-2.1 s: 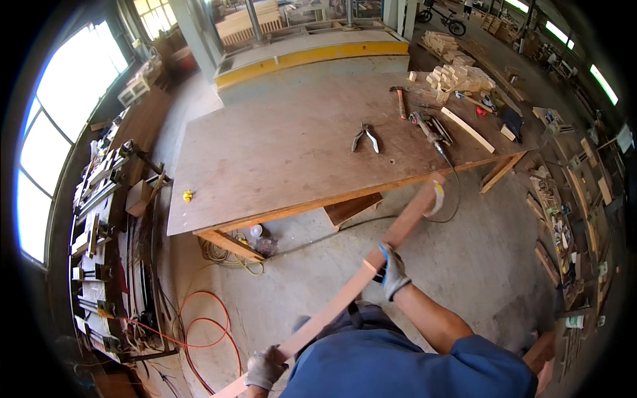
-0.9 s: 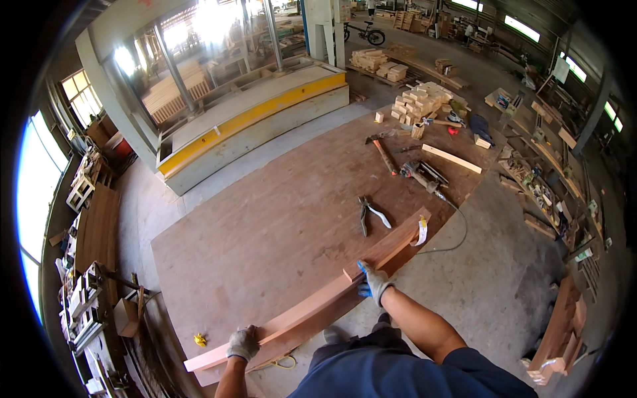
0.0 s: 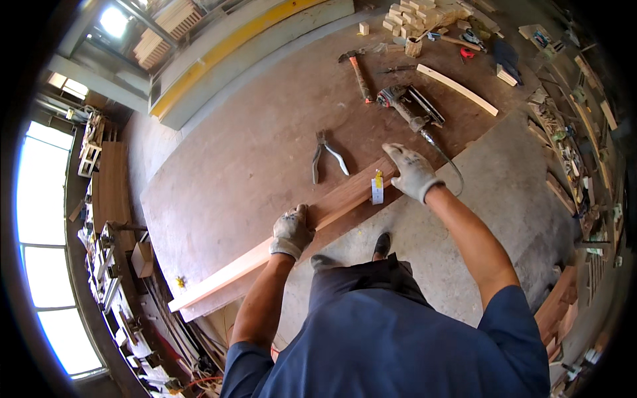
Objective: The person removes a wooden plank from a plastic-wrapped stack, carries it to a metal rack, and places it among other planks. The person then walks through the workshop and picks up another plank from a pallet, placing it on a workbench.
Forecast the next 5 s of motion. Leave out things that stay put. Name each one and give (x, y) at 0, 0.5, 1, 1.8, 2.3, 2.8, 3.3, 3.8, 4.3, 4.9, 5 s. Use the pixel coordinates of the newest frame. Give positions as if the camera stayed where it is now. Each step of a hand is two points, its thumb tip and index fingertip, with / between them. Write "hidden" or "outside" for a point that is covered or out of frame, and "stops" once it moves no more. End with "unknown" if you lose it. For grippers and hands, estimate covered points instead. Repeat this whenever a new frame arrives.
long reddish wooden plank with tag: (294, 231) (283, 239) (279, 243) (278, 250) (277, 245) (274, 250) (278, 244) (282, 240) (283, 242) (290, 236) (290, 235)
left hand: (310, 227)/(304, 210) (313, 229)/(307, 211) (307, 231)/(303, 214) (307, 232)/(304, 221) (311, 221)/(309, 210) (296, 230)/(293, 224) (295, 236)/(292, 227) (294, 238)/(285, 227) (293, 243)/(280, 229) (309, 229)/(298, 217) (309, 227)/(299, 216)
right hand: (393, 176)/(387, 150) (386, 178)/(378, 168) (389, 176)/(380, 167) (382, 177)/(378, 170) (387, 171)/(384, 162) (383, 175)/(377, 168) (380, 178)/(374, 170) (371, 181)/(365, 169) (370, 190)/(360, 173) stops

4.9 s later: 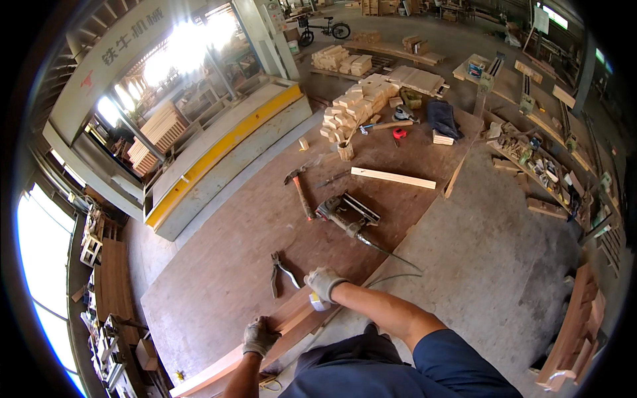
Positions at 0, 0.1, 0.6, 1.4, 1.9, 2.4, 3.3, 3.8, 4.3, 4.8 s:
pneumatic nail gun: (345, 215) (345, 215) (345, 215) (345, 215) (345, 215) (347, 217) (398, 173) stops
short pale wood strip: (393, 177) (393, 177) (393, 177) (393, 177) (393, 177) (393, 177) (403, 154) stops
left hand: (278, 333)/(268, 325) (277, 332)/(268, 323) (277, 332)/(269, 323) (283, 334)/(272, 321) (298, 325)/(287, 309) (294, 332)/(282, 320) (291, 335)/(280, 324) (295, 333)/(284, 319) (291, 328)/(287, 319) (289, 332)/(285, 322)
right hand: (325, 299)/(312, 284) (323, 298)/(312, 284) (321, 295)/(313, 283) (323, 290)/(317, 283) (325, 285)/(322, 270) (353, 241)/(353, 226) (399, 191)/(399, 182) (330, 237)/(321, 223) (323, 208)/(325, 208) (348, 183)/(349, 183)

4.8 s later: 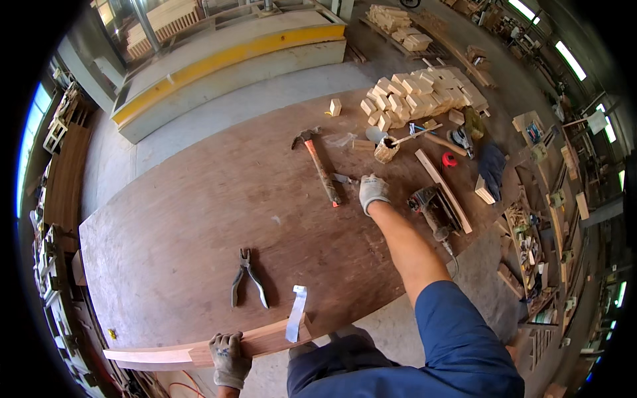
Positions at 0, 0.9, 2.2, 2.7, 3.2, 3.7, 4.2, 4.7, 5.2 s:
long reddish wooden plank with tag: (209, 352) (198, 350) (205, 347) (211, 313) (202, 316) (199, 315) (199, 316) (210, 322) (214, 326)
metal pliers: (248, 277) (250, 282) (352, 220) stops
thin dark chisel: (356, 182) hidden (390, 187) stops
left hand: (242, 349)/(240, 338) (253, 343)/(249, 330) (239, 340)/(236, 323) (247, 304)/(243, 283) (223, 307)/(222, 295) (225, 307)/(223, 295) (231, 313)/(223, 298) (255, 314)/(254, 304) (264, 325)/(259, 314)
right hand: (366, 182)/(365, 180) (260, 271)/(245, 266) (310, 319)/(298, 307) (327, 277)/(316, 259) (326, 275)/(315, 258) (326, 274)/(315, 256) (323, 274)/(314, 258) (332, 286)/(321, 274) (334, 299)/(323, 286)

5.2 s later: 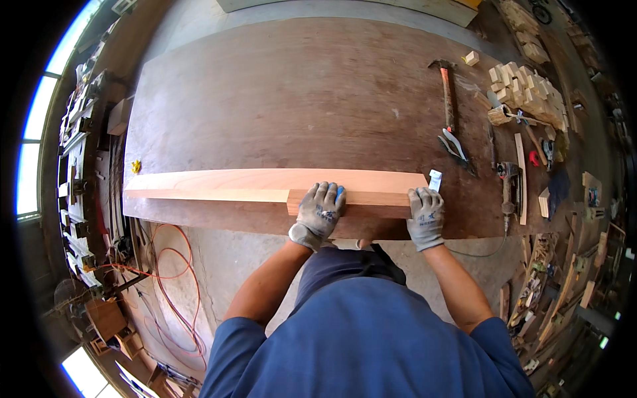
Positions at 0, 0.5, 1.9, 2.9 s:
long reddish wooden plank with tag: (281, 186) (282, 185) (286, 171) (280, 170)
left hand: (339, 203)/(341, 190) (337, 200)/(341, 186) (327, 176)/(330, 157) (332, 174)/(334, 138)
right hand: (411, 210)/(412, 192) (413, 205)/(413, 188) (408, 178)/(405, 155) (386, 306)/(385, 305)

